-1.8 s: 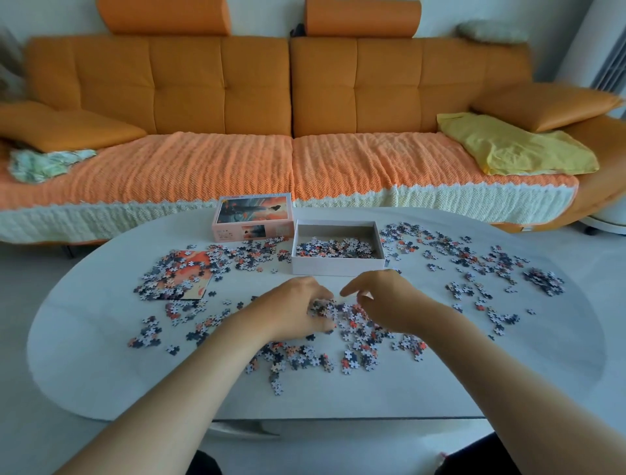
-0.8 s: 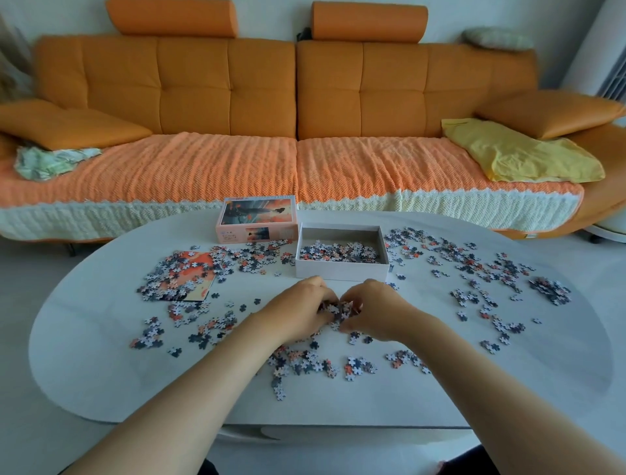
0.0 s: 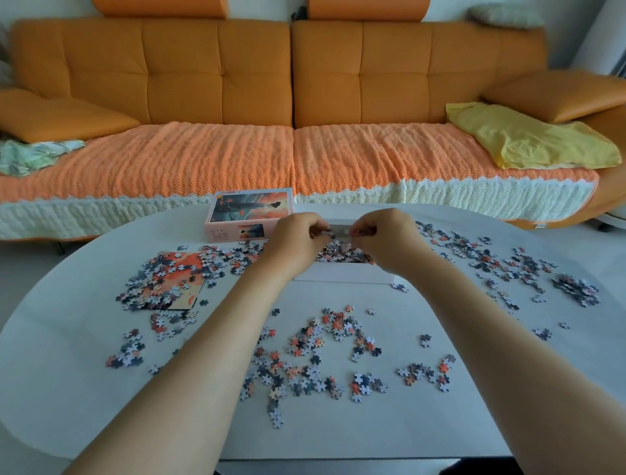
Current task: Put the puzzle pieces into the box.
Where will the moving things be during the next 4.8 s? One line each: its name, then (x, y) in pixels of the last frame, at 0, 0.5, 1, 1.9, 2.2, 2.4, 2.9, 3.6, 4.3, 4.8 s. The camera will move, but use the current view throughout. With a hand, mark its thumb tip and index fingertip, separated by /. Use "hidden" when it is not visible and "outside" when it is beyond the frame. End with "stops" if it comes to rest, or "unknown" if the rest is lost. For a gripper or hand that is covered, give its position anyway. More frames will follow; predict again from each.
handful of puzzle pieces: hidden hidden hidden (353, 350) (353, 343) (332, 333) (299, 347) (321, 324) (315, 297) (333, 249)
left hand: (328, 236)/(330, 230) (326, 246)/(319, 265) (334, 261)/(329, 268) (360, 415)/(348, 306) (377, 367)/(360, 303) (350, 349)/(345, 299) (324, 373)/(306, 292) (323, 348)/(316, 288) (314, 299)/(319, 294) (328, 247)/(332, 239)
right hand: (356, 237)/(352, 238) (363, 247)/(342, 252) (345, 269)/(339, 270) (374, 343)/(398, 297) (367, 339)/(379, 299) (343, 329)/(343, 293) (305, 319)/(302, 296) (325, 354)/(329, 295) (328, 301)/(323, 300) (343, 251)/(337, 246)

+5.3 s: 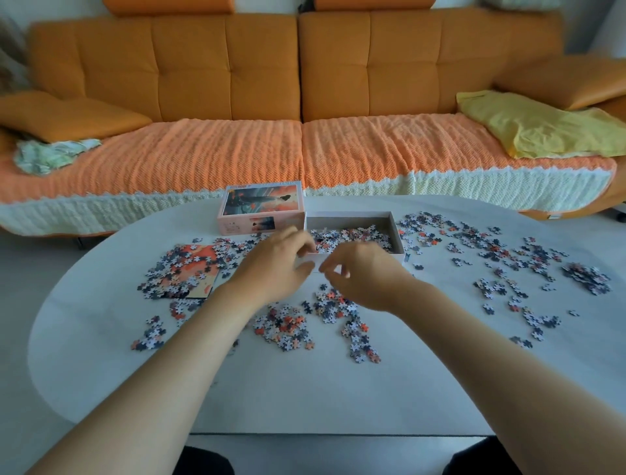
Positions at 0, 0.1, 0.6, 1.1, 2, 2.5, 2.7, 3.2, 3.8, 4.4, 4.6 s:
handful of puzzle pieces: (331, 307) (331, 307) (325, 313) (330, 310) (328, 256) (345, 237) hidden hidden hidden hidden hidden
left hand: (318, 262)/(315, 248) (318, 312)/(309, 269) (313, 326)/(312, 293) (319, 329)/(316, 282) (331, 264)/(333, 255) (343, 238)/(343, 225) (325, 239)/(328, 235) (317, 308)/(321, 293) (323, 323)/(328, 288) (330, 316)/(319, 271) (331, 324)/(327, 284)
right hand: (327, 270)/(318, 266) (324, 305)/(318, 281) (362, 352)/(346, 289) (339, 330)/(344, 281) (341, 266)/(337, 264) (360, 234)/(344, 228) (354, 240)/(338, 241) (357, 300)/(321, 298) (345, 329)/(336, 299) (344, 311)/(330, 279) (332, 339)/(331, 283)

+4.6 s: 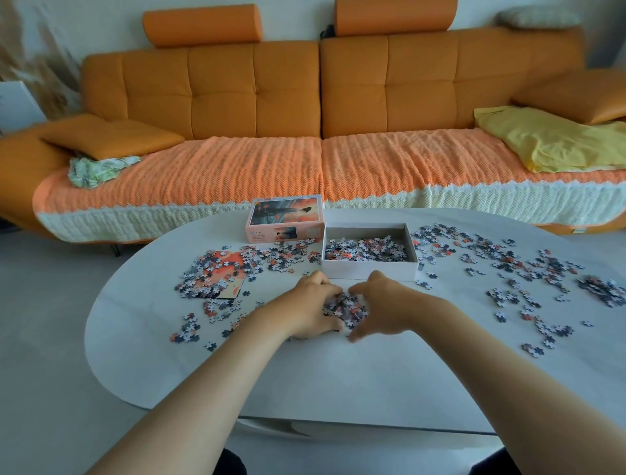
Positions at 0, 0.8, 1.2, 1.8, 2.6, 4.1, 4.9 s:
open white puzzle box: (369, 251) (369, 251) (369, 251) (355, 252) (363, 261) (380, 256) (380, 256)
handful of puzzle pieces: (346, 309) (344, 258) (358, 246) hidden hidden hidden hidden
handful of puzzle pieces: hidden hidden hidden hidden hidden (224, 310) (283, 323)
left hand: (348, 325)/(345, 288) (350, 265)/(349, 260) (358, 243)/(368, 232) (332, 265)/(345, 235) (352, 281)/(347, 253) (225, 328)/(209, 293) (261, 290)/(251, 271)
right hand: (349, 338)/(348, 288) (356, 267)/(353, 265) (368, 241)/(356, 237) (365, 261)/(350, 264) (361, 286)/(353, 265) (220, 323)/(232, 284) (289, 272)/(289, 267)

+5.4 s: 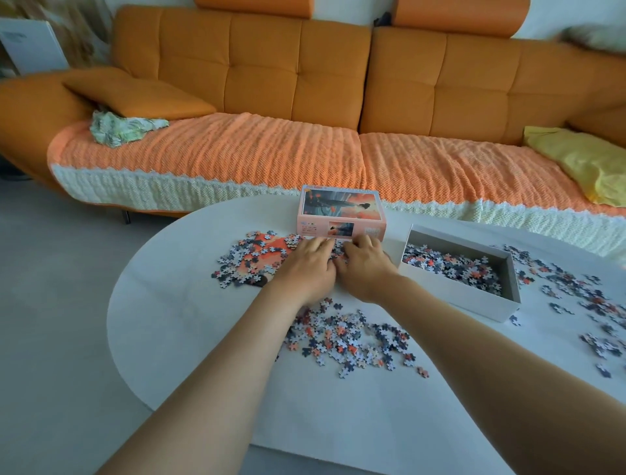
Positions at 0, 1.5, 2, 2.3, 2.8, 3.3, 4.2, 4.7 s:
open white puzzle box: (459, 272) (459, 272) (459, 272) (462, 266) (460, 277) (472, 279) stops
handful of puzzle pieces: (337, 336) (341, 333) (417, 336) (442, 334) (443, 343) (439, 341) (450, 293) (442, 276)
left hand: (330, 257)/(333, 235) (354, 381)/(332, 295) (440, 358)/(421, 302) (450, 347)/(433, 288) (438, 303)/(437, 268) (436, 340)/(437, 313) (440, 298)/(448, 294) (432, 274)/(436, 263)
right hand: (339, 258)/(346, 257) (355, 343)/(358, 297) (426, 331)/(419, 296) (473, 293)/(455, 270) (480, 309)/(453, 283) (455, 343)/(439, 308) (475, 295)/(459, 290) (476, 273)/(452, 264)

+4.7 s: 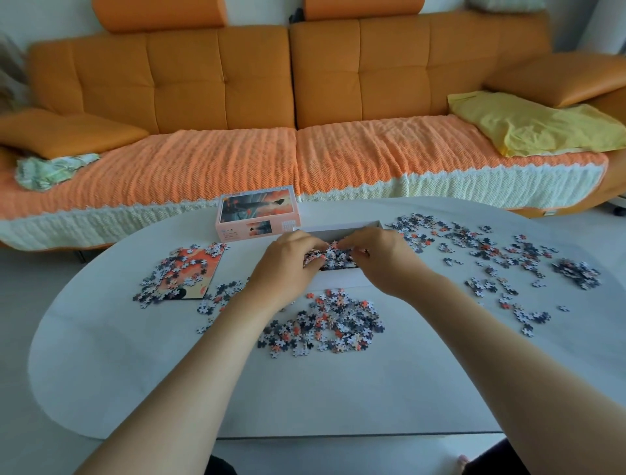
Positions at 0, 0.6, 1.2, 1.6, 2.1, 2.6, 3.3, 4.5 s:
handful of puzzle pieces: (333, 315) (328, 313) (324, 311) (330, 276) (328, 254) hidden hidden hidden
handful of puzzle pieces: hidden hidden hidden hidden hidden (323, 326) (312, 323) (335, 311)
left hand: (322, 256)/(326, 245) (321, 323)/(328, 301) (318, 321)/(317, 301) (327, 298)/(323, 284) (322, 254)/(326, 244) (286, 287)/(286, 267) (300, 343)/(298, 298) (331, 317)/(335, 304)
right hand: (358, 248)/(338, 244) (333, 321)/(323, 298) (342, 308)/(330, 308) (340, 276)/(334, 275) (342, 249)/(331, 244) (342, 253)/(326, 247) (352, 303)/(330, 300) (346, 314)/(338, 303)

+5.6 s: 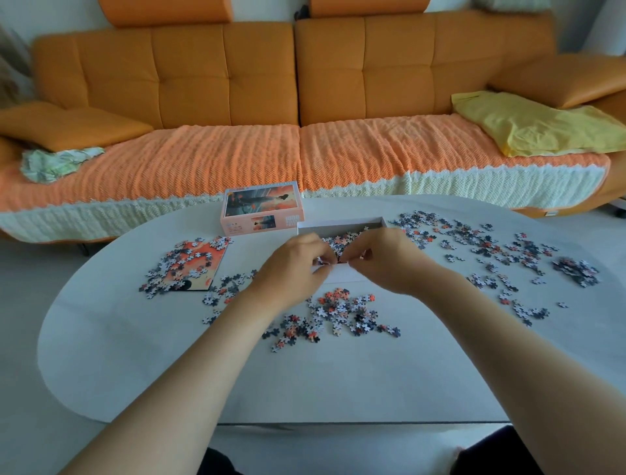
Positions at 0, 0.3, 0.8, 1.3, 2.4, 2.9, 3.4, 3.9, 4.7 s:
handful of puzzle pieces: (339, 310) (341, 311) (357, 316) (343, 309) (326, 270) (337, 247) hidden hidden hidden
left hand: (330, 262)/(334, 261) (342, 319)/(342, 287) (365, 331)/(357, 286) (345, 326)/(342, 286) (330, 276)/(330, 263) (331, 238)/(339, 234) (330, 272)/(329, 243) (336, 276)/(335, 266) (318, 270)/(318, 242)
right hand: (355, 259)/(343, 260) (352, 312)/(337, 293) (383, 329)/(373, 310) (351, 329)/(351, 281) (341, 282)/(340, 275) (348, 241)/(341, 245) (336, 262)/(332, 247) (338, 267)/(363, 266) (338, 261)/(330, 247)

